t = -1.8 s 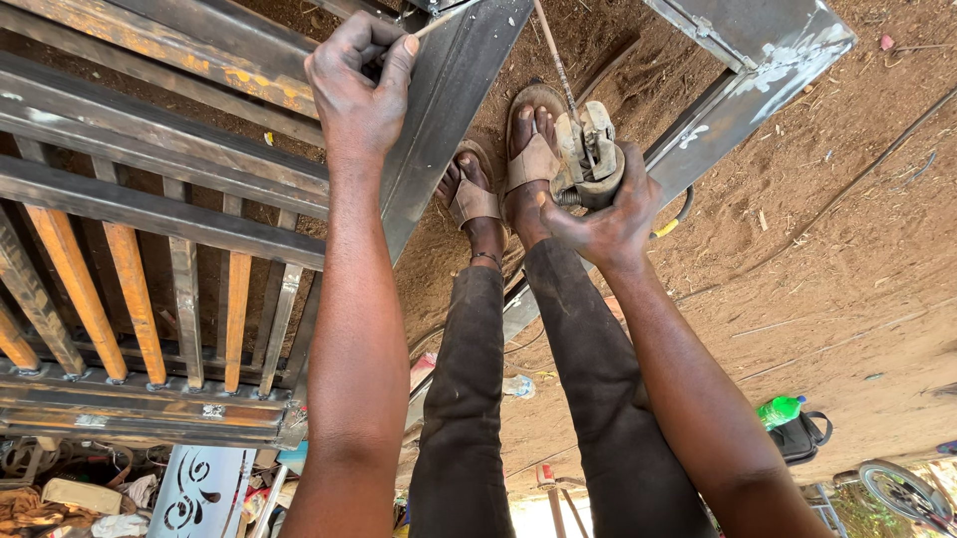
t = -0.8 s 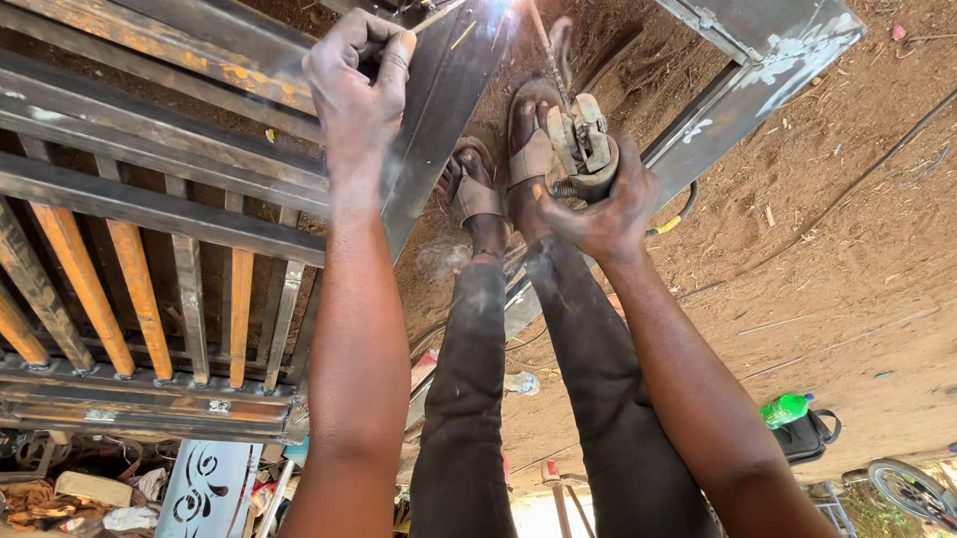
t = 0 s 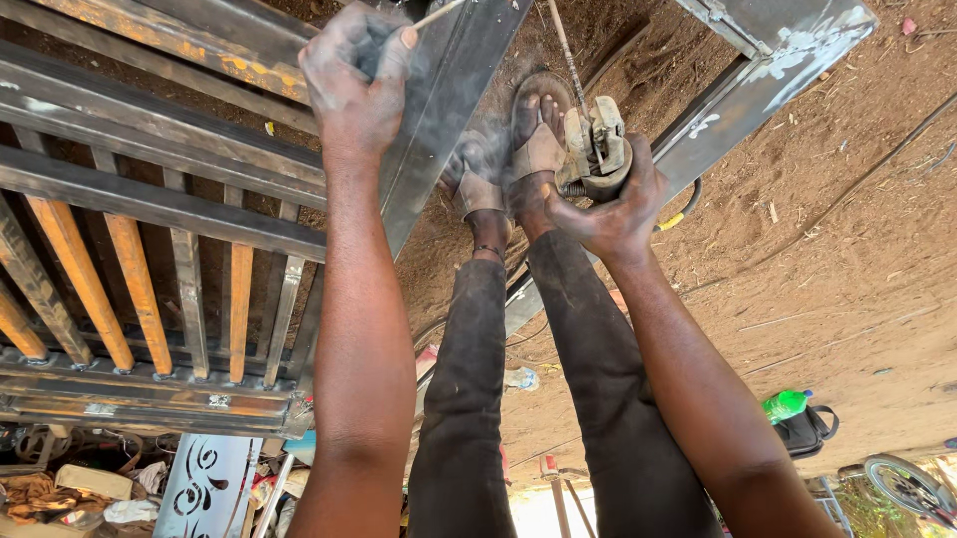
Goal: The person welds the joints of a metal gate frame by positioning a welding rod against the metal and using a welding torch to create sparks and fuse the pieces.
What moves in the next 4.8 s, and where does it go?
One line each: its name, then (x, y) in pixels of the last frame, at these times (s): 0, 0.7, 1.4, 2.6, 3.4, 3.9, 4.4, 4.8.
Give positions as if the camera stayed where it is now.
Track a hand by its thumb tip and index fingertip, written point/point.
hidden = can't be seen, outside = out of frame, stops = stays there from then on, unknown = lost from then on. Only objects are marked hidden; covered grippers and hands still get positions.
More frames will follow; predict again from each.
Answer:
left hand: (410, 25)/(400, 37) (432, 25)/(423, 43) (417, 26)/(410, 42) (420, 23)/(411, 42) (423, 28)/(408, 40) (418, 22)/(413, 38) stops

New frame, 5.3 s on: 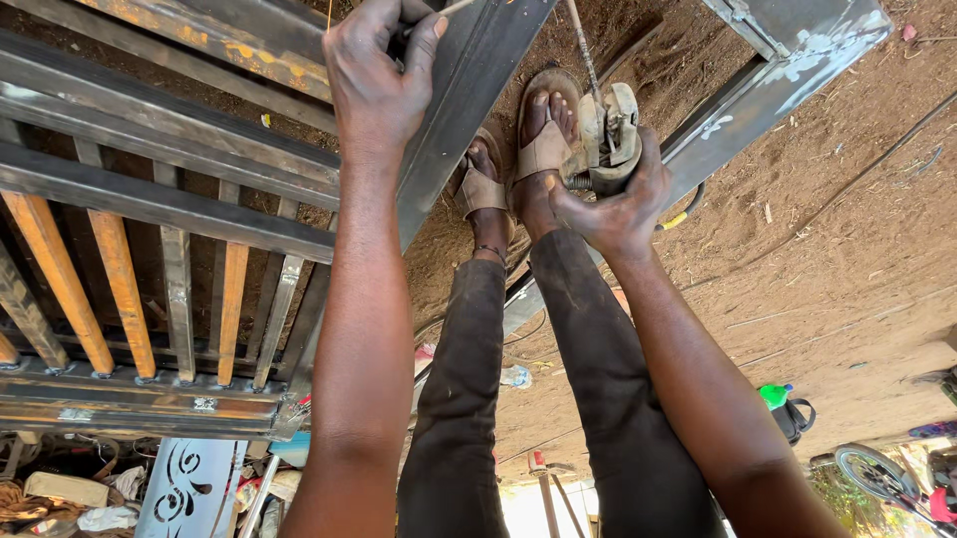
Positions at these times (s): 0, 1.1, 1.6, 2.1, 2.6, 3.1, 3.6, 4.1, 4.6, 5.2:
thin metal filler rod: (455, 7) (500, 40) (481, 18) (472, 15) (473, 14) (464, 10) (455, 7) (464, 11) stops
left hand: (440, 14)/(426, 24) (477, 71)/(467, 84) (466, 35)/(454, 55) (464, 26)/(445, 41) (464, 28)/(449, 39) (456, 23)/(441, 31) (442, 17)/(418, 35) (445, 25)/(423, 43) stops
right hand: (552, 173)/(615, 128) (553, 175)/(614, 125) (553, 174)/(613, 124) (553, 172)/(610, 132) (553, 168)/(624, 124) (555, 165)/(640, 135) (548, 175)/(604, 130) (555, 175)/(616, 120) (555, 173)/(615, 123) (547, 172)/(604, 126)

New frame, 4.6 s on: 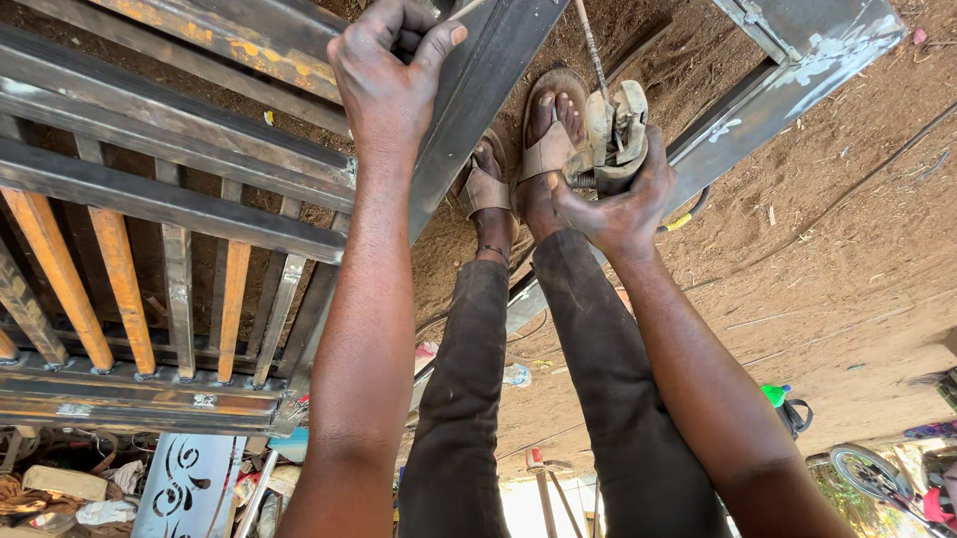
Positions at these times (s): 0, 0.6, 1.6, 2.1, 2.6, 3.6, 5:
welding electrode holder with electrode: (616, 134) (608, 132) (611, 128) (616, 132) (603, 125) (613, 125) (601, 123)
left hand: (458, 26)/(431, 35) (458, 20)/(430, 40) (455, 20)/(428, 35) (450, 21)/(426, 40) (451, 17)/(426, 45) (446, 18)/(426, 31) (439, 35)/(404, 38)
right hand: (558, 173)/(619, 123) (550, 171)/(608, 126) (551, 172)/(636, 115) (545, 170)/(606, 110) (541, 172)/(607, 124) (547, 174)/(618, 119) (541, 175)/(600, 132)

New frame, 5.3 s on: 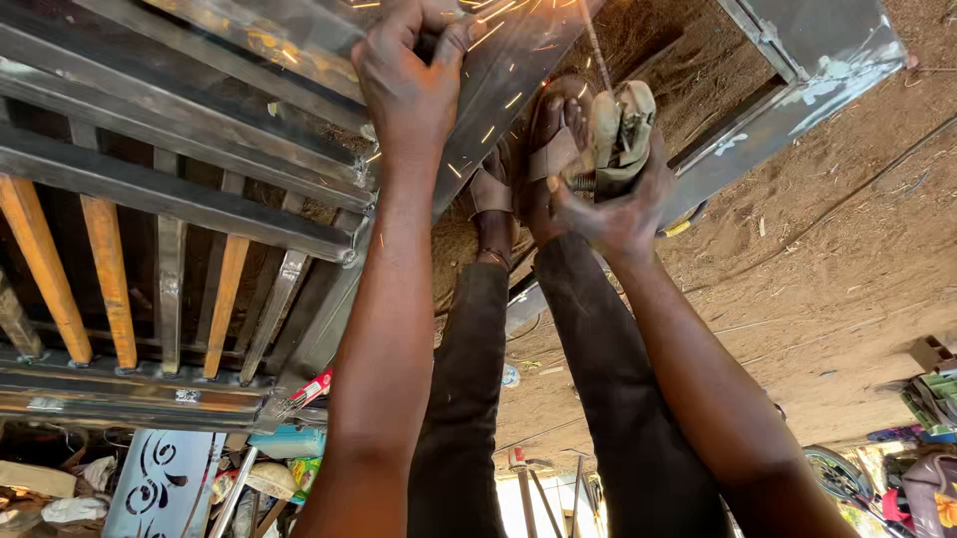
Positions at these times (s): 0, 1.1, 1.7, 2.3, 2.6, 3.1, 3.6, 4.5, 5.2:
welding electrode holder with electrode: (621, 136) (615, 132) (611, 131) (643, 138) (643, 132) (619, 126) (605, 124) stops
thin metal filler rod: (490, 10) (492, 13) (480, 27) (493, 17) (516, 43) (511, 36) (487, 23) hidden (488, 31)
left hand: (465, 25)/(445, 28) (459, 27)/(453, 44) (453, 35)/(448, 46) (462, 34)/(449, 54) (498, 78)/(486, 97) (483, 65)/(489, 83) (451, 31)/(457, 55) (454, 37)/(462, 78) (457, 43)/(470, 88)
right hand: (554, 182)/(641, 124) (556, 178)/(627, 121) (550, 177)/(612, 129) (564, 196)/(672, 162) (569, 204)/(644, 122) (550, 186)/(633, 116) (543, 181)/(609, 124) (544, 174)/(605, 121) (544, 175)/(600, 122)

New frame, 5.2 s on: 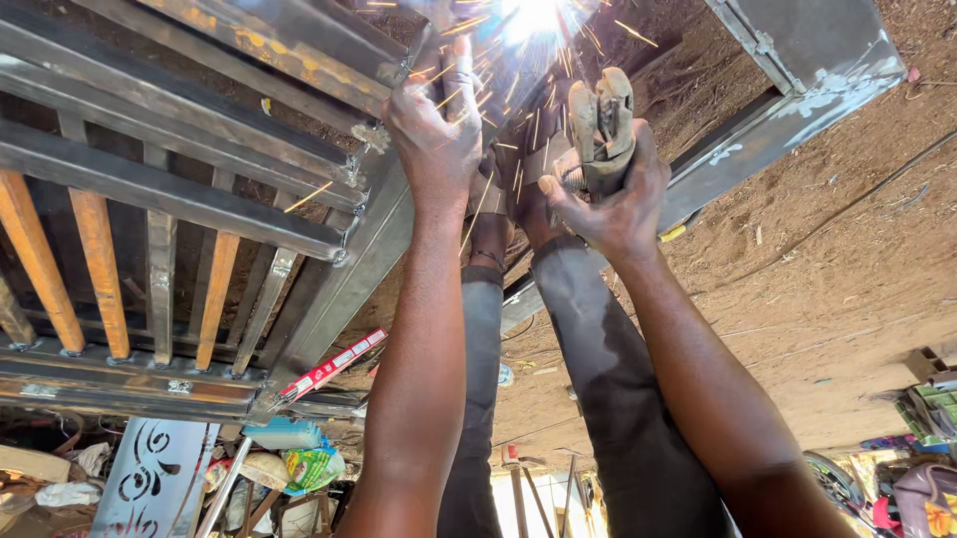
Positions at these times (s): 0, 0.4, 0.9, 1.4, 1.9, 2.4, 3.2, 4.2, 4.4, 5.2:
welding electrode holder with electrode: (601, 129) (615, 134) (595, 124) (605, 125) (591, 123) (600, 121) (608, 120) (600, 113) (639, 98) (566, 116)
thin metal filler rod: (489, 33) (499, 31) (493, 37) (497, 32) (496, 31) (496, 30) hidden (467, 30) (488, 38) (476, 202)
left hand: (457, 44)/(470, 90) (468, 52)/(464, 80) (475, 65)/(466, 66) (469, 58)/(465, 69) (465, 56)/(465, 76) (471, 54)/(468, 87) (471, 57)/(465, 71) (454, 67)/(458, 87) (467, 87)/(463, 91) (474, 225)/(483, 217)
right hand: (544, 179)/(601, 127) (548, 184)/(651, 136) (541, 176)/(612, 112) (547, 176)/(627, 117) (537, 176)/(595, 122) (542, 174)/(626, 120) (546, 170)/(629, 112) (541, 172)/(614, 110) (571, 168)/(622, 106) (538, 159)/(595, 80)

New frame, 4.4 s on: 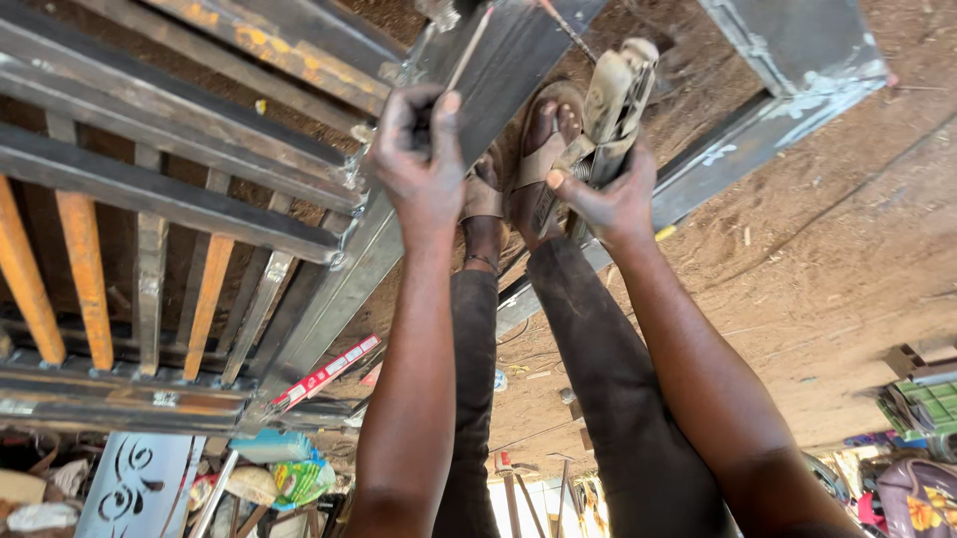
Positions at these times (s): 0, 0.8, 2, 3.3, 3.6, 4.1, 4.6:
welding electrode holder with electrode: (616, 108) (547, 126) (531, 124) (556, 127) (553, 116) (559, 125) (548, 113)
thin metal filler rod: (470, 51) (462, 210) (477, 180) (498, 178) (496, 173) stops
left hand: (450, 98)/(446, 102) (460, 233)/(469, 225) (482, 212)/(499, 212) (499, 213)/(514, 216) stops
right hand: (554, 176)/(600, 115) (521, 167)/(574, 90) (503, 174)/(551, 118) (519, 165)/(570, 115) (519, 160)/(566, 113) (515, 161)/(563, 117) (509, 160)/(557, 117)

